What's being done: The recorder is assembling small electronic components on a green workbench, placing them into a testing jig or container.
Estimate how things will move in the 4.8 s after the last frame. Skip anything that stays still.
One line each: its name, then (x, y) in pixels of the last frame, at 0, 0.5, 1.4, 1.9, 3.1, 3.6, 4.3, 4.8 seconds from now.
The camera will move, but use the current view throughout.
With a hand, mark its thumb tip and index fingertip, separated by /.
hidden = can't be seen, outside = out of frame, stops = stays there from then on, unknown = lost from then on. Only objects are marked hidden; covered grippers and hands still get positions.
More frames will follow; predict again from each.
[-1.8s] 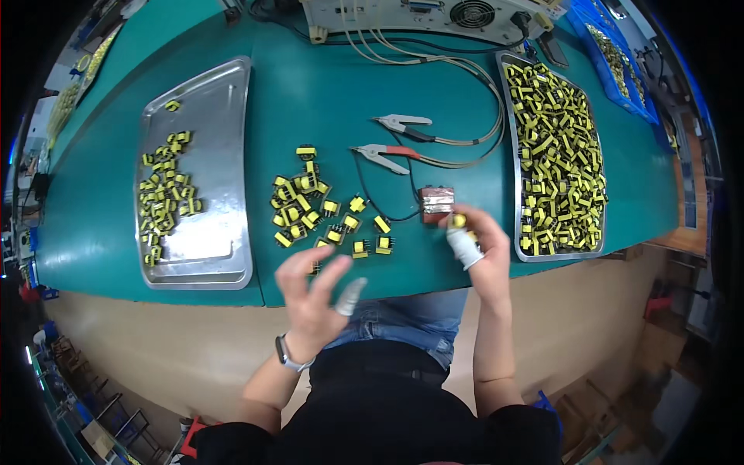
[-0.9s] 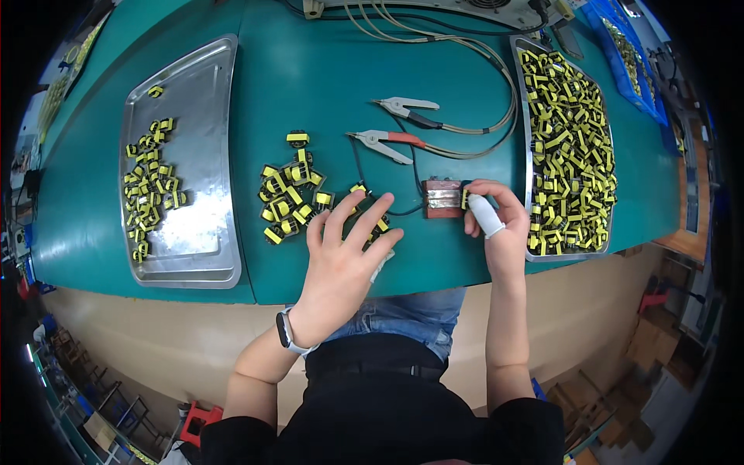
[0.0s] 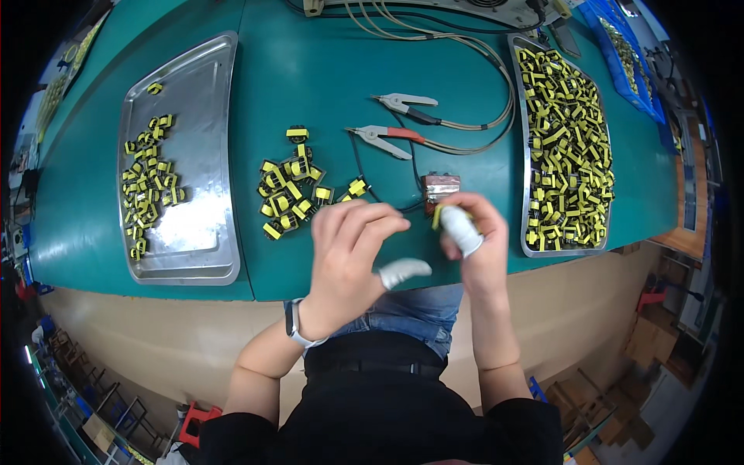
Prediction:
yellow and black transformer: (441, 216) (474, 205) (480, 215) hidden hidden hidden hidden hidden
yellow and black transformer: hidden (379, 232) (459, 198) hidden hidden hidden hidden hidden
yellow and black transformer: hidden hidden hidden hidden (467, 197) (430, 232) (483, 217) hidden
yellow and black transformer: hidden hidden hidden hidden (382, 229) (411, 234) (465, 201) (485, 206)
yellow and black transformer: hidden hidden hidden hidden hidden hidden (380, 242) (459, 195)
left hand: (420, 262)/(401, 232) (386, 243)/(385, 216) (389, 244)/(388, 200) (374, 248)/(387, 224) (372, 244)/(375, 220) (396, 248)/(399, 232) (368, 248)/(383, 232) (376, 229)/(372, 184)
right hand: (445, 214)/(441, 200) (485, 189)/(462, 185) (460, 209)/(457, 191) (546, 197)/(566, 180) (460, 202)/(463, 182) (411, 244)/(413, 223) (462, 213)/(460, 189) (458, 193)/(460, 191)

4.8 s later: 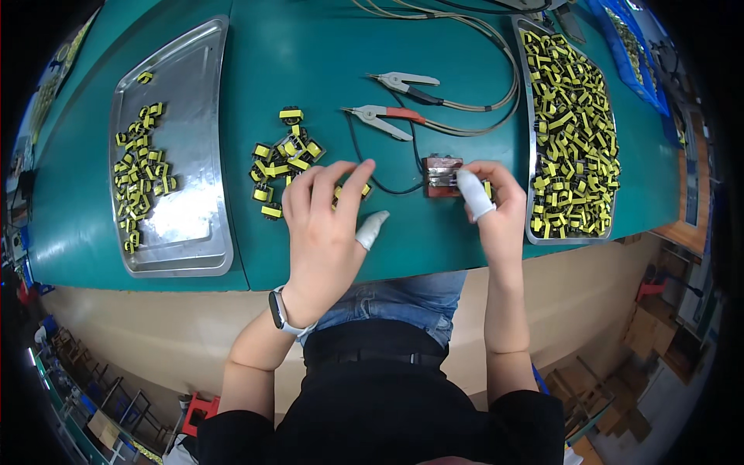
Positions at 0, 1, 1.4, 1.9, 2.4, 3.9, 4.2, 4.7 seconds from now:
yellow and black transformer: (487, 189) (485, 216) hidden hidden hidden hidden hidden hidden
yellow and black transformer: (460, 178) (475, 194) (461, 185) hidden hidden hidden hidden hidden
yellow and black transformer: hidden (403, 214) (437, 197) (481, 170) hidden hidden hidden hidden
yellow and black transformer: hidden hidden hidden hidden hidden (371, 186) (387, 200) (415, 224)
left hand: (374, 214)/(369, 167) (395, 229)/(402, 195) (373, 235)/(378, 197) (348, 216)/(329, 172) (342, 192)/(316, 131) (346, 218)/(382, 186) (373, 221)/(386, 182) (406, 238)/(409, 211)
right hand: (459, 176)/(461, 174) (488, 172)/(453, 172) (437, 192)/(433, 183) (462, 167)/(465, 175) (564, 191)/(576, 190) (472, 199)/(476, 173) (474, 193)/(471, 166) (431, 202)/(404, 204)

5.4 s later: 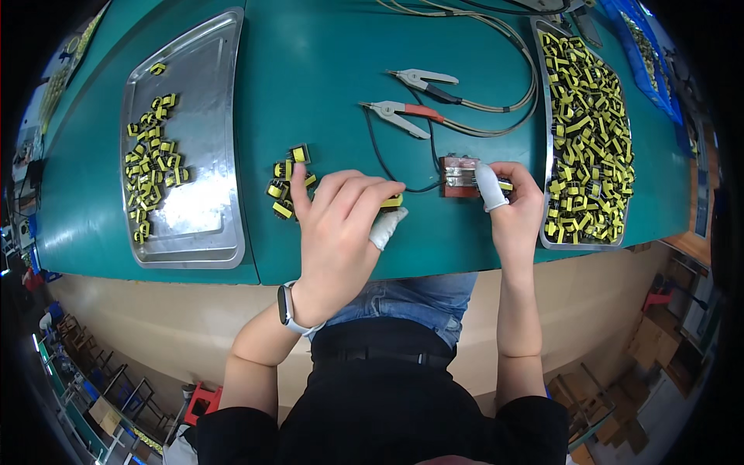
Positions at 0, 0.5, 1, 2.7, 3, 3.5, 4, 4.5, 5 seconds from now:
yellow and black transformer: (458, 207) (476, 195) (507, 180) hidden hidden hidden hidden hidden hidden
yellow and black transformer: (392, 201) (426, 219) (484, 176) hidden hidden hidden hidden hidden hidden
yellow and black transformer: hidden hidden hidden (446, 209) (485, 173) hidden hidden hidden hidden
left hand: (392, 212)/(394, 188) (419, 232)/(430, 205) (375, 217)/(387, 168) (377, 241)/(394, 190) (354, 223)/(332, 154) (345, 218)/(354, 181) (355, 224)/(370, 194) (308, 214)/(340, 196) (327, 220)/(344, 184)
right hand: (479, 167)/(484, 171) (487, 183)/(469, 181) (485, 179)/(482, 160) (436, 226)/(449, 200) (479, 184)/(483, 165) (559, 160)/(570, 146) (609, 150)/(623, 144) (372, 228)/(355, 187) (376, 237)/(381, 201)

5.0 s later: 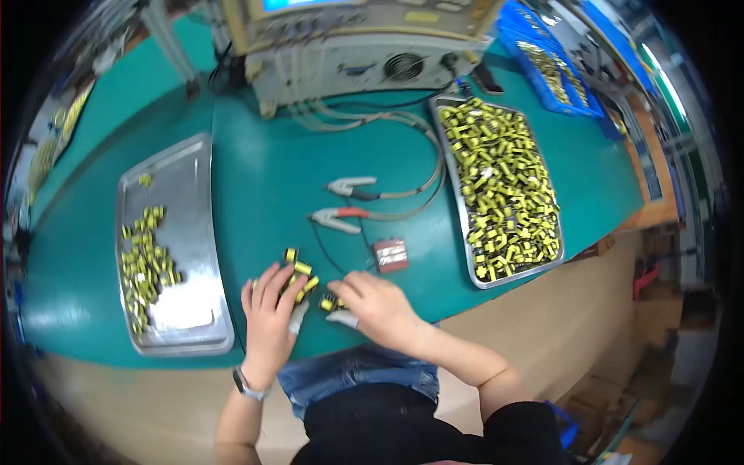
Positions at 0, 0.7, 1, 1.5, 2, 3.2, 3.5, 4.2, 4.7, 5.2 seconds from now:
yellow and black transformer: (329, 302) (365, 311) (421, 260) (415, 251) (428, 259) hidden hidden hidden hidden hidden
yellow and black transformer: hidden (338, 305) (352, 303) (359, 303) (401, 255) (383, 281) hidden hidden hidden hidden
yellow and black transformer: hidden hidden (320, 266) (320, 266) hidden (371, 294) (429, 247) hidden hidden hidden
yellow and black transformer: hidden hidden hidden hidden hidden hidden (313, 283) (366, 294) (413, 248) (421, 249)
left hand: (294, 309)/(303, 279) (315, 315)/(340, 294) (336, 308)/(349, 293) (340, 306)/(354, 294) (347, 294)/(344, 265) (379, 308)/(367, 282) (320, 295)/(313, 270) (364, 307)/(362, 288) (318, 293)/(292, 253) (321, 328)/(325, 293)
right hand: (336, 317)/(334, 287) (373, 322)/(361, 304) (426, 249)/(419, 247) (420, 242)/(415, 243) (403, 266)/(406, 248) (384, 288)/(372, 277) (408, 245)/(408, 240) (375, 282)/(361, 277) (423, 259)/(412, 246) (426, 263)/(415, 254)

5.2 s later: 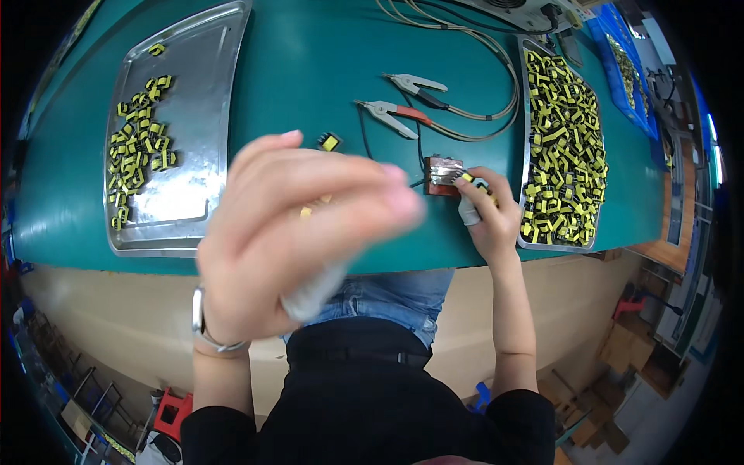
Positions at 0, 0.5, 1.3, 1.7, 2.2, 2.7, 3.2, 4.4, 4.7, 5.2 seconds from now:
yellow and black transformer: hidden hidden (349, 192) (350, 198) (430, 193) (460, 179) (421, 230) (482, 200) hidden hidden
yellow and black transformer: hidden hidden hidden hidden (375, 216) (373, 210) (402, 226) (461, 180) (461, 184) hidden
yellow and black transformer: hidden hidden hidden hidden hidden hidden hidden (377, 228) (395, 227) (447, 185)
left hand: (360, 250)/(381, 196) (481, 409)/(499, 388) (344, 212)/(345, 179) (320, 231)/(330, 186) (354, 232)/(375, 205) (350, 235)/(386, 212) (393, 241)/(396, 223) (349, 227)/(374, 221) (372, 232)/(395, 218) (362, 223)/(380, 191)
right hand: (465, 196)/(459, 181) (574, 159)/(583, 142) (410, 203)/(408, 170) (369, 212)/(354, 183) (428, 208)/(433, 180) (463, 167)/(460, 173) (442, 188)/(394, 210) (462, 190)/(461, 171) (468, 187)/(463, 162) (451, 190)/(448, 171)

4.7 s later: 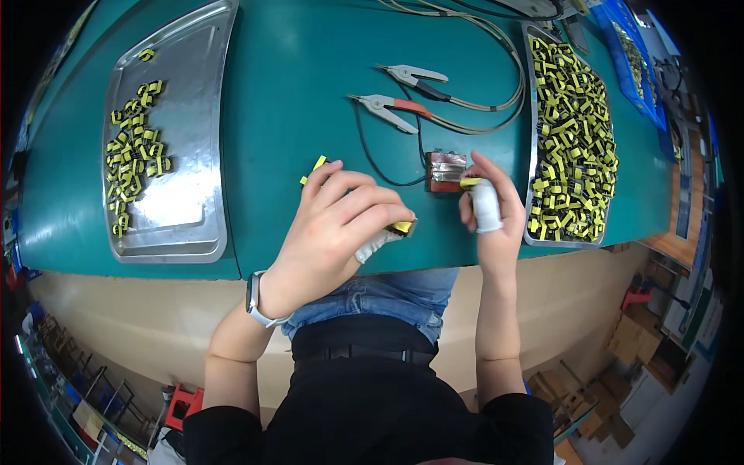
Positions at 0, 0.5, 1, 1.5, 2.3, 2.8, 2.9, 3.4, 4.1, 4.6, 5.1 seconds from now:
yellow and black transformer: (402, 227) (455, 183) (469, 178) hidden hidden hidden hidden hidden hidden hidden hidden
yellow and black transformer: hidden hidden (366, 201) (407, 194) (470, 185) (434, 239) (432, 245) hidden hidden hidden hidden
yellow and black transformer: hidden hidden hidden hidden (352, 215) (409, 238) (410, 240) (461, 179) hidden hidden hidden
yellow and black transformer: hidden hidden hidden hidden hidden hidden hidden hidden hidden (374, 202) (395, 197)
left hand: (378, 230)/(401, 217) (368, 221)/(387, 190) (361, 213)/(373, 188) (397, 237)/(427, 210) (339, 224)/(345, 206) (414, 254)/(409, 227) (409, 254)/(411, 232) (338, 208)/(332, 157) (363, 224)/(373, 181) (371, 237)/(389, 199) (355, 238)/(364, 198)
right hand: (477, 186)/(472, 160) (460, 189)/(457, 168) (473, 197)/(465, 182) (407, 227)/(410, 207) (467, 198)/(468, 171) (457, 220)/(412, 207) (446, 222)/(398, 206) (459, 192)/(458, 170) (575, 119)/(578, 104) (503, 146)/(500, 115) (404, 211)/(392, 185)

